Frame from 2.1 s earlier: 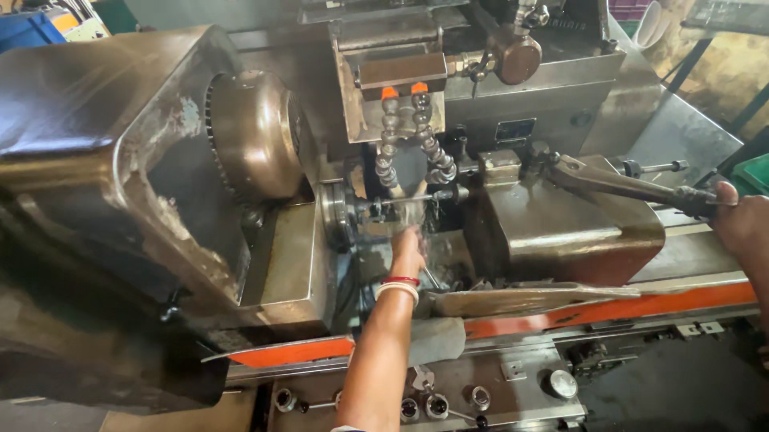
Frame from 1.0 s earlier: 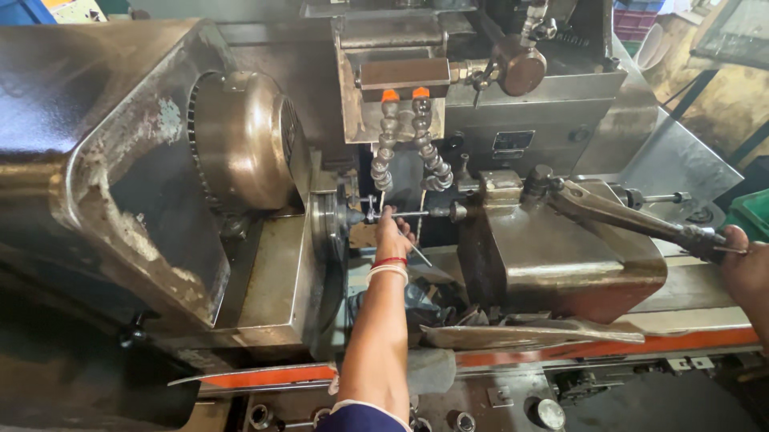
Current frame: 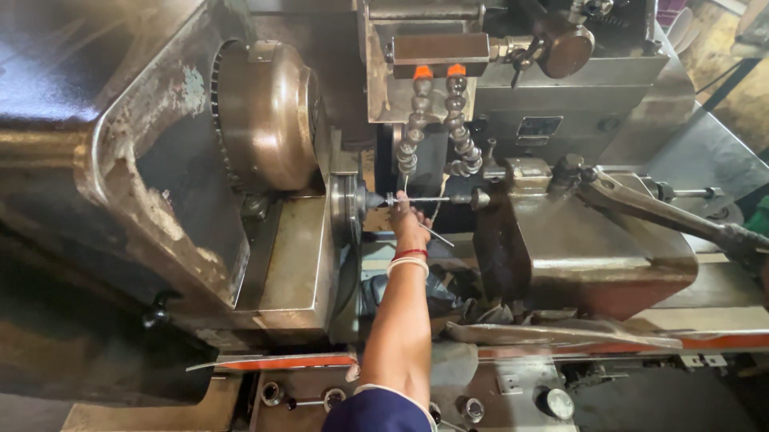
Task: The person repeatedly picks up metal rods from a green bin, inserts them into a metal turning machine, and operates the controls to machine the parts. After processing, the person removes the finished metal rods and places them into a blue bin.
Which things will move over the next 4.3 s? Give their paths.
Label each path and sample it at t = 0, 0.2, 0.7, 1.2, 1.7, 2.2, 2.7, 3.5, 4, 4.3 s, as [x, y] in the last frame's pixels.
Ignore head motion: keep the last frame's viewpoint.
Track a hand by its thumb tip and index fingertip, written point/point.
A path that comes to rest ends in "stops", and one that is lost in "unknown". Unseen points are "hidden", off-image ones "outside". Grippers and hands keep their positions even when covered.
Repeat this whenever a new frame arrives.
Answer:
long metal tailstock lever: [667, 216] [657, 219] [663, 216] [668, 213] [673, 218] [647, 221] hidden hidden hidden hidden
small control lever with black knob: [309, 403] [309, 403] [309, 403] [309, 403] [309, 403] [309, 403] [308, 417] [293, 430] stops
steel rod: [423, 199] [423, 203] [403, 217] [410, 216] [413, 210] [413, 248] outside outside outside outside
steel rod: [435, 234] [434, 237] [426, 227] [420, 204] [420, 199] [410, 203] [410, 203] hidden hidden hidden
small metal driving clamp: [390, 199] [390, 200] [373, 216] [383, 223] [384, 221] [385, 221] outside outside outside outside
small metal driving clamp: [413, 216] [414, 218] [410, 219] [391, 203] [389, 200] [377, 202] [377, 202] hidden hidden hidden
left hand: [397, 192]/[407, 201] [397, 197]/[403, 202] [404, 211]/[408, 210] [396, 204]/[398, 203] [396, 204]/[398, 200] [408, 223]/[404, 212] outside outside outside outside

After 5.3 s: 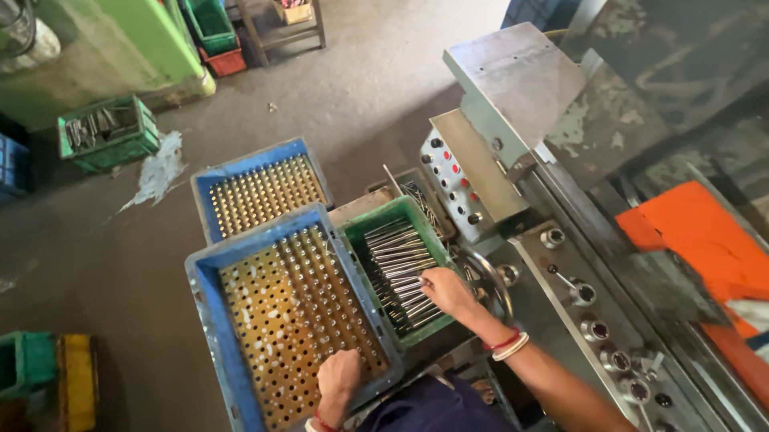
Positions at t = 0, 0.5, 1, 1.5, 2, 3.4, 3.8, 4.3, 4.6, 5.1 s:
steel rod: [423, 281] [382, 312] [459, 305] [490, 302] [452, 347] [451, 272] outside outside outside outside
small metal driving clamp: [427, 283] [409, 321] [493, 316] [527, 342] [546, 316] [459, 241] outside hidden hidden hidden
left hand: [355, 357]/[350, 365] [353, 297]/[355, 311] [442, 268]/[448, 274] [516, 290]/[508, 288] [514, 303]/[498, 321] [467, 214]/[472, 226] outside outside outside outside
right hand: [420, 287]/[424, 282] [399, 331]/[404, 326] [470, 331]/[484, 333] [528, 353]/[529, 356] [540, 369]/[542, 348] outside outside outside outside outside

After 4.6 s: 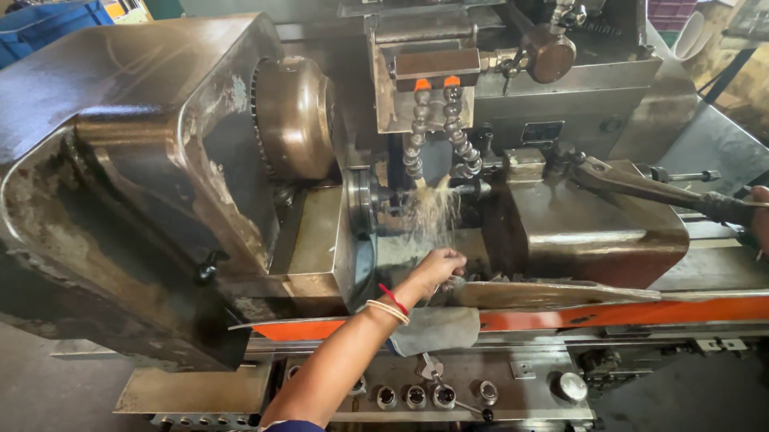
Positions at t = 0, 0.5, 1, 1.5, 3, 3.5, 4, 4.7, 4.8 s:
steel rod: [435, 191] [435, 191] [435, 191] [433, 194] [434, 191] [425, 211] [422, 209] [429, 208] [431, 209]
steel rod: [435, 288] [431, 290] [459, 259] [453, 227] [448, 224] [454, 225] [436, 203] [436, 196] [433, 192]
small metal driving clamp: hidden hidden [451, 217] [433, 206] [427, 208] [428, 211] [410, 199] [408, 197] [404, 193]
small metal driving clamp: [401, 196] [401, 196] [401, 196] [401, 196] [403, 190] [393, 209] [398, 218] stops
left hand: [463, 258]/[462, 260] [457, 262]/[457, 263] [457, 212]/[456, 213] [425, 188]/[431, 197] [412, 191]/[419, 198] [424, 210]/[427, 207] [412, 203]/[415, 202] [414, 200]/[419, 199] [417, 202]/[422, 202]
right hand: [730, 201]/[737, 226] [736, 197]/[739, 228] [758, 188]/[761, 224] [754, 194]/[756, 231] [751, 212]/[743, 241] [739, 209]/[735, 238] [742, 212]/[743, 241] [738, 233]/outside [712, 234]/[732, 219]

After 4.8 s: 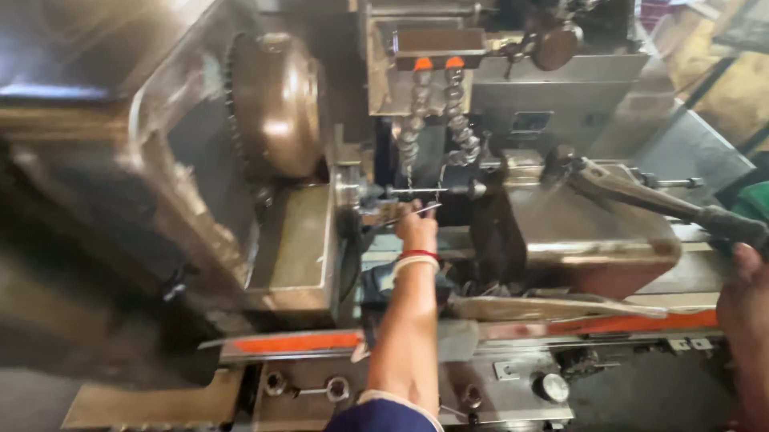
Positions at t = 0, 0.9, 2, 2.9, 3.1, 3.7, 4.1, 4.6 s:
small control lever with black knob: [311, 390] [304, 413] [313, 399] stops
steel rod: [418, 211] outside outside outside outside hidden hidden hidden
small metal driving clamp: [389, 222] outside outside outside outside outside outside outside
left hand: [401, 202]/[406, 202] outside outside outside outside outside outside outside
right hand: [720, 252]/[738, 237] outside/[287, 416] outside outside outside outside outside outside

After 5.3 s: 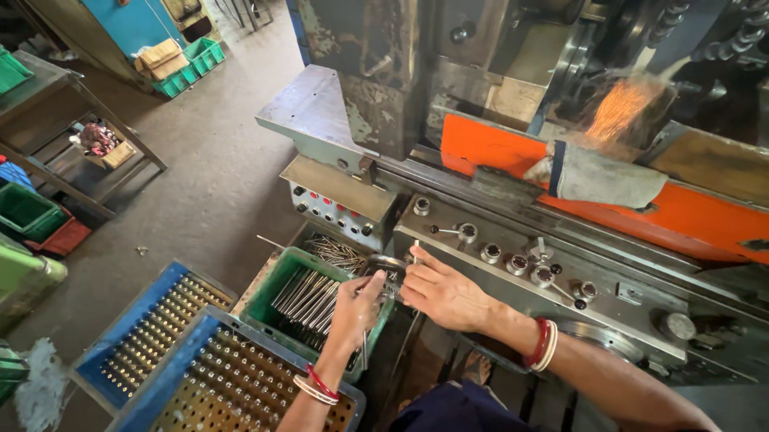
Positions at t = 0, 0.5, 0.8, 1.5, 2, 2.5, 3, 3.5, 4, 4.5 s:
steel rod: [365, 338] [377, 296] [357, 308] [434, 185] [620, 123] [595, 168] [588, 172] [611, 156] [624, 161] [637, 134]
small metal driving clamp: [406, 264] [385, 289] [343, 275] [431, 151] [643, 79] hidden hidden hidden hidden [632, 104]
left hand: [380, 274]/[381, 296] [385, 270]/[382, 295] [331, 263]/[347, 263] [433, 132]/[437, 133] [664, 63]/[660, 66] [639, 144]/[636, 145] [638, 145]/[635, 145] [649, 114]/[644, 113] [632, 105]/[632, 110] [630, 79]/[631, 93]
right hand: [411, 304]/[405, 291] [393, 319]/[419, 336] [454, 304]/[482, 316] outside outside outside outside outside outside outside

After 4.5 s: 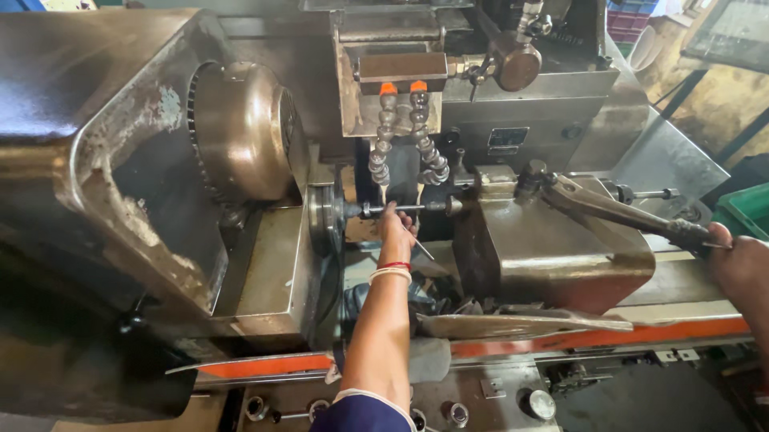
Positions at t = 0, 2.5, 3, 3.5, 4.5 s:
small control lever with black knob: [293, 415] [293, 415] [293, 415] [293, 415] [316, 425]
steel rod: [404, 208] [379, 224] [389, 231] [391, 222] [153, 402]
steel rod: [421, 246] [405, 233] [401, 226] [401, 211] [341, 268]
small metal driving clamp: [367, 210] [352, 224] [358, 231] [365, 233] [189, 367]
small metal driving clamp: [404, 221] [384, 227] [375, 216] [372, 213] [297, 268]
left hand: [391, 201]/[398, 212] [383, 228]/[387, 223] [381, 216]/[380, 217] [376, 211]/[381, 208] [255, 329]/[242, 326]

